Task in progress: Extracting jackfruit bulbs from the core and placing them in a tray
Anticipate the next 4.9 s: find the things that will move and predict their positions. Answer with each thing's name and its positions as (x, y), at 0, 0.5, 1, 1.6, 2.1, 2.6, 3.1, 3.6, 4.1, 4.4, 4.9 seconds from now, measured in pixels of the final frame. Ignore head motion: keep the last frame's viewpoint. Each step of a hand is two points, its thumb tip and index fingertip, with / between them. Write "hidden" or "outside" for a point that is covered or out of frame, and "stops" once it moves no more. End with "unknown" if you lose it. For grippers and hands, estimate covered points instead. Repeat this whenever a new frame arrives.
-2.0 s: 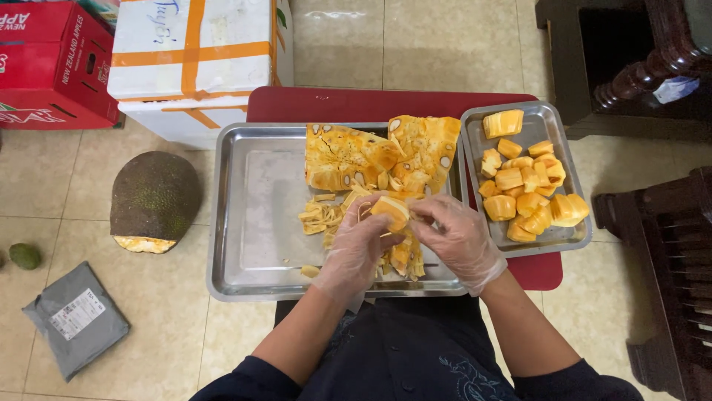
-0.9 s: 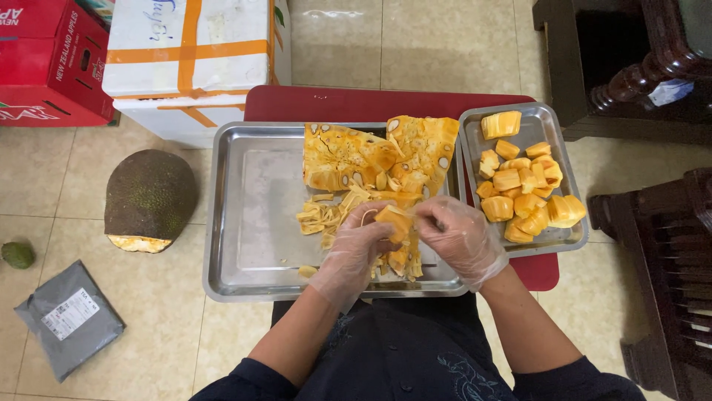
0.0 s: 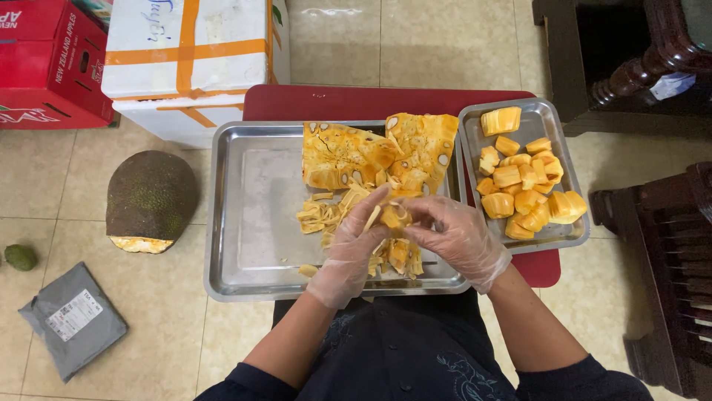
yellow jackfruit bulb: (394, 217) (394, 221) (396, 221) (383, 215) (385, 214) (392, 219) (397, 230) (387, 219) (378, 214) (364, 204) (368, 200)
left hand: (392, 229)/(382, 189) (395, 231)/(383, 186) (399, 237)/(386, 181) (381, 224)/(377, 194) (386, 233)/(385, 197) (394, 242)/(386, 207) (407, 242)/(404, 212) (404, 226)/(394, 203) (371, 220)/(377, 193) (356, 208)/(361, 187) (364, 206)/(361, 189)
right hand: (397, 230)/(399, 210) (408, 230)/(405, 222) (412, 228)/(404, 222) (441, 208)/(440, 197) (397, 217)/(404, 216) (408, 221)/(398, 204) (410, 225)/(409, 223) (416, 218)/(413, 215) (425, 209)/(429, 194) (414, 214)/(408, 197) (390, 254)/(381, 222)

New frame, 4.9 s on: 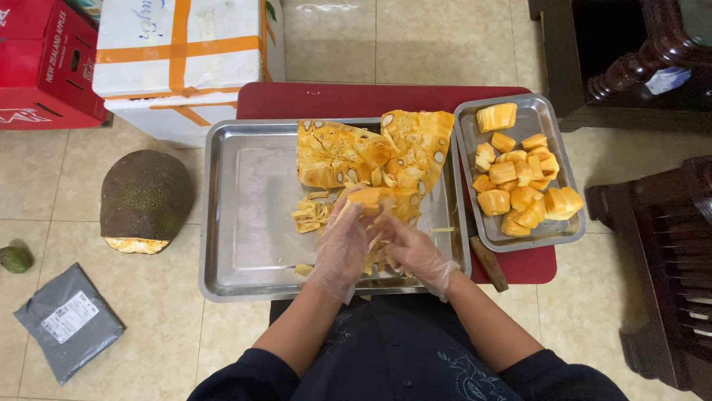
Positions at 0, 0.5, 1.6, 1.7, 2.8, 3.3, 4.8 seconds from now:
yellow jackfruit bulb: (365, 199) (336, 199) (504, 143) (486, 141) stops
pile of pale jackfruit strands: (315, 212) (362, 228) (364, 227) (364, 227) (354, 223) (346, 223) (311, 218)
left hand: (361, 205)/(359, 188) (328, 205)/(322, 190) (348, 199)/(321, 183) (349, 214)/(334, 185) (338, 210)/(333, 220) (351, 234)/(333, 252) (405, 244)/(376, 208)
right hand: (387, 253)/(379, 220) (399, 220)/(416, 235) (506, 162)/(523, 133) (507, 159)/(520, 133) (350, 272)/(349, 264) (409, 226)/(426, 193) (422, 207)/(430, 184)

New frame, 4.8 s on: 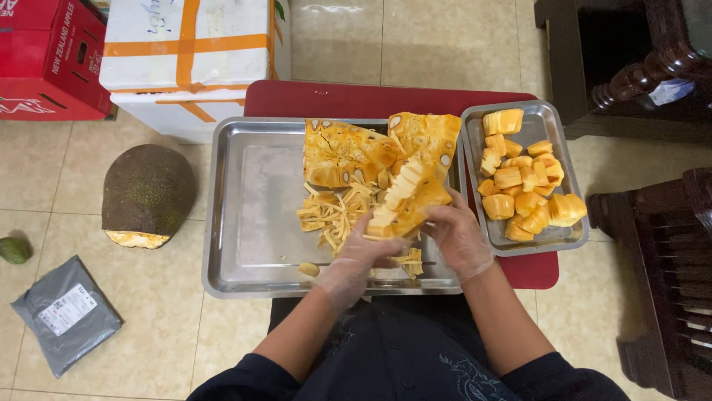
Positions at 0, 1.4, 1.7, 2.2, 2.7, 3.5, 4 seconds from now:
jackfruit wedge: (408, 200) (408, 202) (409, 204) (413, 200) (404, 229) (394, 234) (394, 234)
jackfruit bulb with pale fibers: hidden (364, 210) (360, 209) (363, 207) (326, 186) (370, 213) (374, 220)
left hand: (408, 244)/(379, 209) (341, 210)/(345, 213) (346, 207)/(343, 213) (369, 217)/(357, 199) (310, 192)/(304, 183) (389, 241)/(368, 196) (388, 246)/(370, 202)
right hand: (425, 208)/(434, 186) (412, 223)/(418, 188) (398, 231)/(435, 193) (410, 220)/(438, 195) (401, 237)/(418, 213) (376, 231)/(381, 195) (397, 218)/(394, 199)

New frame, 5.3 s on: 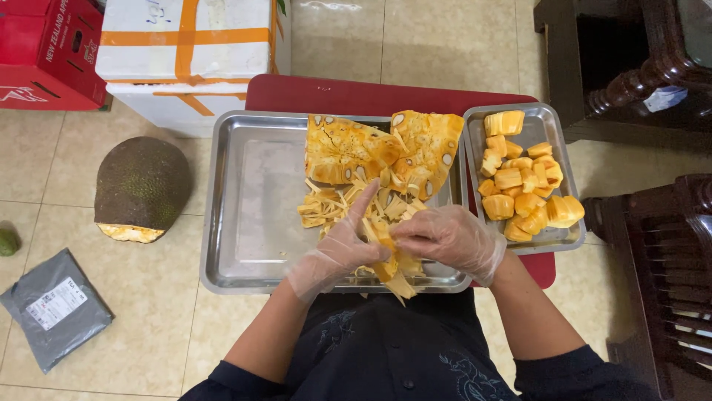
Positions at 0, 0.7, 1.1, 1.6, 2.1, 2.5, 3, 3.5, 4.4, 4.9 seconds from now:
jackfruit bulb with pale fibers: (385, 247) (392, 242) (378, 226) (362, 216) (365, 211) (351, 203) (359, 211) (364, 214) (361, 206) (363, 207)
left hand: (390, 251)/(375, 173) (389, 255)/(377, 177) (385, 256)/(360, 175) (370, 244)/(336, 167) (374, 239)/(336, 172) (356, 223)/(333, 184) (366, 214)/(349, 191) (366, 213)/(351, 196) (383, 221)/(353, 187) (383, 222)/(356, 187)
right hand: (397, 240)/(393, 232) (406, 219)/(404, 221) (421, 211)/(415, 205) (411, 210)/(415, 170) (400, 212)/(408, 195) (412, 185)/(413, 169) (373, 230)/(378, 216) (384, 226)/(384, 221) (381, 228)/(385, 213) (389, 229)/(383, 211)

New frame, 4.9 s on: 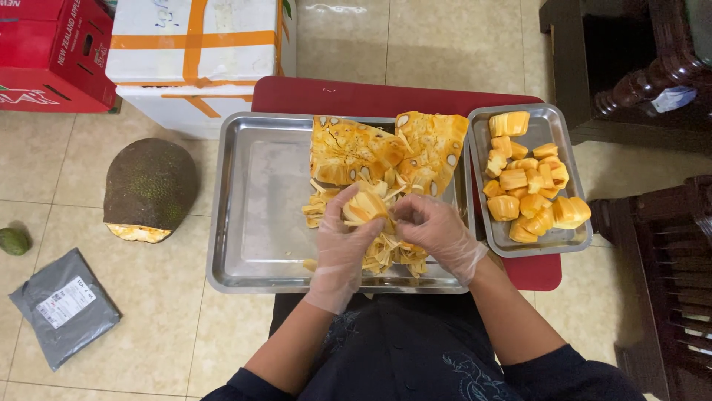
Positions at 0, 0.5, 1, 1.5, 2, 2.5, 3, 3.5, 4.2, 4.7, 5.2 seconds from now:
jackfruit bulb with pale fibers: (367, 207) (362, 208) (369, 214) (374, 214) (378, 219) (380, 221) (379, 224) (380, 227) (382, 223) (377, 224) (387, 230)
left hand: (387, 222)/(360, 187) (374, 224)/(354, 191) (362, 227)/(361, 188) (376, 227)/(367, 189) (381, 224)/(377, 194) (384, 222)/(379, 194) (387, 224)/(379, 196) (390, 222)/(380, 197) (371, 224)/(373, 200) (361, 221)/(370, 197) (383, 224)/(381, 200)
right hand: (393, 230)/(387, 211) (408, 222)/(410, 211) (427, 206)/(420, 191) (393, 229)/(394, 230) (395, 233)/(405, 236) (399, 231)/(397, 235) (400, 234)/(396, 235) (402, 236)/(397, 234) (419, 216)/(420, 217) (441, 201)/(444, 188) (401, 239)/(402, 237)

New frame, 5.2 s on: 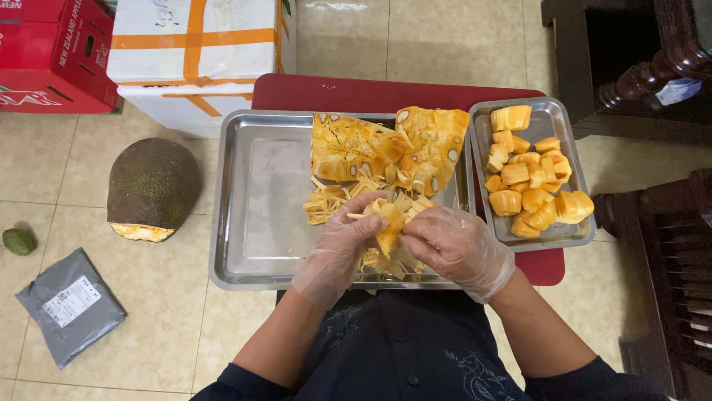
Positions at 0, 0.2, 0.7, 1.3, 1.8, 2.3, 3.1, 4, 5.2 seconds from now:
jackfruit bulb with pale fibers: (388, 226) (389, 229) (389, 231) (392, 228) (379, 231) (370, 211) (367, 199) (371, 204) (356, 205)
left hand: (384, 220)/(382, 197) (393, 222)/(388, 195) (396, 223)/(387, 197) (401, 222)/(378, 191) (360, 220)/(374, 195) (348, 207)/(352, 179) (363, 204)/(352, 180) (385, 222)/(351, 186) (339, 199)/(345, 185)
right hand: (402, 235)/(403, 233) (404, 236)/(408, 236) (406, 233)/(409, 236) (409, 225)/(409, 234) (428, 214)/(428, 212) (436, 206)/(428, 201) (409, 219)/(408, 215) (398, 225)/(397, 220) (413, 223)/(414, 223)

